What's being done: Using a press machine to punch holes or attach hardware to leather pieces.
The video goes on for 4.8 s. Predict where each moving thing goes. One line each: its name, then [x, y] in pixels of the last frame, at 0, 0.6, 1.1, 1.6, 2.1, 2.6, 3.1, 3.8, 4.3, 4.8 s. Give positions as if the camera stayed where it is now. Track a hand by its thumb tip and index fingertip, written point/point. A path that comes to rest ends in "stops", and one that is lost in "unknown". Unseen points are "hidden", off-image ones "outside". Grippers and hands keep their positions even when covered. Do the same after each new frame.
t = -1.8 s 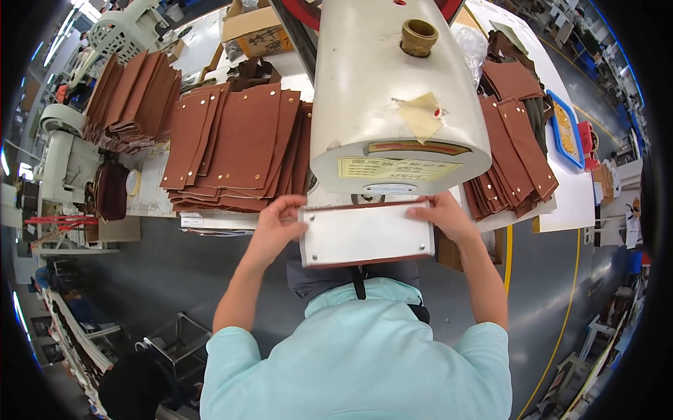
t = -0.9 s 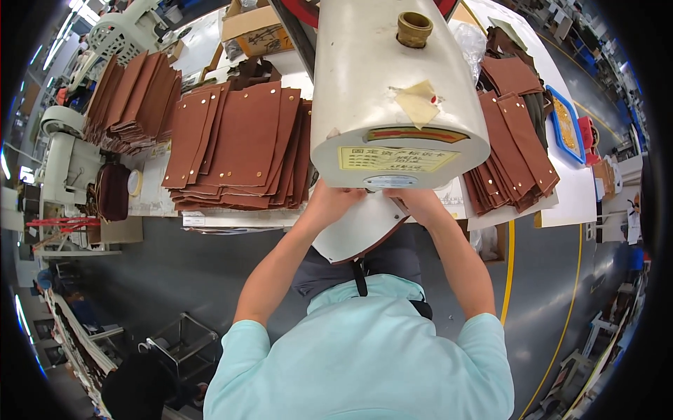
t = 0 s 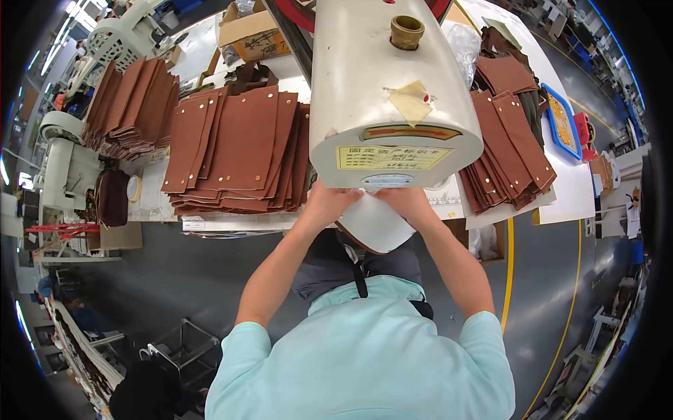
brown leather panel with studs and white backing: [375, 220] [404, 240] [462, 168] [454, 192] stops
brown leather panel with studs and white backing: [245, 139] [245, 139] [246, 137] [186, 171] [324, 269] [380, 235] [382, 222] [382, 218] [383, 217] [374, 221]
left hand: [358, 193]/[357, 179] [303, 182]/[295, 169] [261, 179]/[255, 181] [119, 201]/[118, 192] [333, 280]/[331, 268] [357, 206]/[357, 200] [362, 194]/[362, 186] [358, 192]/[357, 180] [358, 194]/[356, 183] [357, 195]/[355, 177]
right hand: [377, 189]/[374, 175] [425, 232]/[421, 226] [414, 174]/[425, 157] [433, 204]/[442, 194] [334, 286]/[331, 241] [395, 200]/[386, 204] [401, 187]/[392, 191] [400, 188]/[392, 190] [401, 188]/[394, 188] [375, 192]/[375, 174]

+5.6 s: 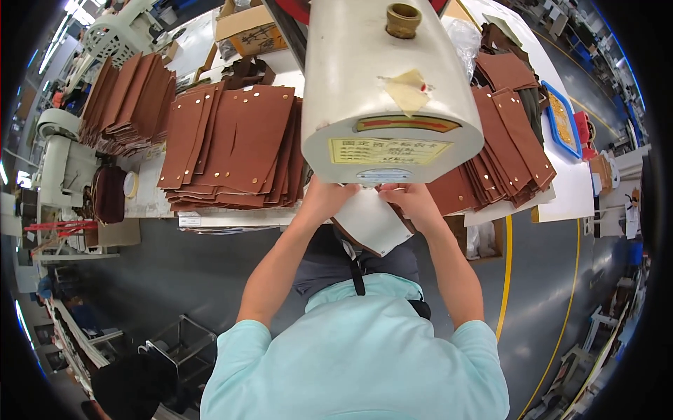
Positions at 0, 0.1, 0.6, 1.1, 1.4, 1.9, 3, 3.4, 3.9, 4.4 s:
brown leather panel with studs and white backing: [371, 220] [372, 224] [367, 230] [350, 228] [354, 226] [373, 229] [426, 236] [447, 158] [452, 185] [452, 185]
brown leather panel with studs and white backing: [251, 140] [251, 140] [251, 140] [251, 140] [251, 140] [251, 140] [251, 140] [244, 134] [253, 288] [384, 240]
left hand: [356, 185]/[357, 168] [353, 186]/[354, 169] [305, 225]/[309, 205] [352, 189]/[352, 177] [356, 185]/[357, 171] [348, 211]/[346, 206] [285, 179]/[274, 168] [257, 179]/[253, 177] [183, 289]/[185, 282] [353, 225]/[350, 213]
right hand: [382, 193]/[381, 186] [384, 202]/[385, 200] [418, 210]/[419, 210] [367, 185]/[369, 164] [371, 187]/[373, 166] [385, 197]/[385, 191] [446, 228]/[444, 218] [439, 164]/[449, 146] [293, 284]/[284, 263] [383, 221]/[379, 213]

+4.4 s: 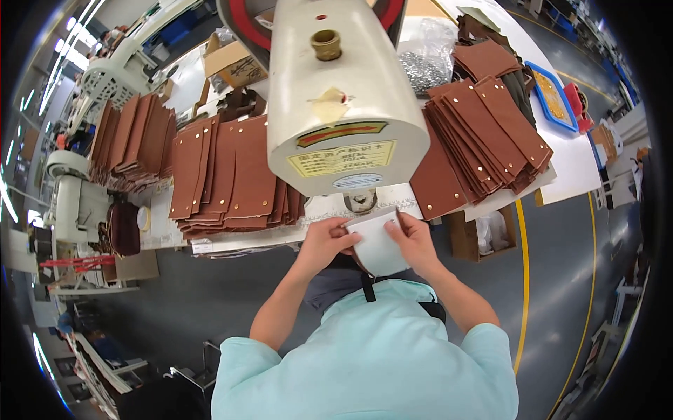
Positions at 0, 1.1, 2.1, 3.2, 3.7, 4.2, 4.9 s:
brown leather panel with studs and white backing: [380, 244] [371, 221] [375, 232] [356, 228] [359, 228] [369, 224] [378, 237]
left hand: [354, 234]/[352, 223] [347, 201]/[348, 192] [344, 205]/[342, 188] [352, 198]/[351, 189] [347, 214]/[346, 207] [353, 198]/[352, 184] [350, 201]/[349, 189]
right hand: [383, 227]/[379, 219] [384, 194]/[380, 194] [404, 238]/[401, 230] [377, 200]/[373, 182] [388, 215]/[386, 208] [368, 195]/[369, 177] [400, 246]/[399, 234]

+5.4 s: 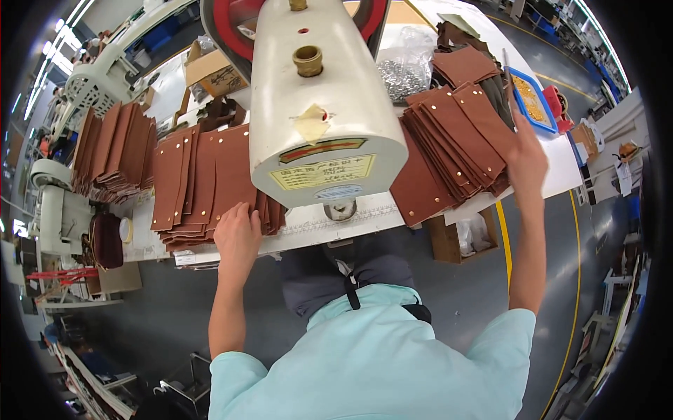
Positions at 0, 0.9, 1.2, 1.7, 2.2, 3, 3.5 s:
brown leather panel with studs and white backing: [511, 100] [478, 136] stops
brown leather panel with studs and white backing: [234, 173] [290, 283] [357, 248] [360, 235] [359, 237] [360, 235] [371, 254]
left hand: [257, 214]/[247, 205] [296, 286]/[274, 264] [337, 230]/[336, 230] [337, 206]/[336, 196] [338, 210]/[336, 200] [342, 208]/[341, 201] [350, 259]/[350, 251]
right hand: [518, 142]/[514, 120] [310, 283]/[296, 261] [368, 227]/[361, 222] [380, 201]/[368, 204] [378, 204]/[367, 207] [381, 206]/[371, 207] [392, 242]/[389, 240]

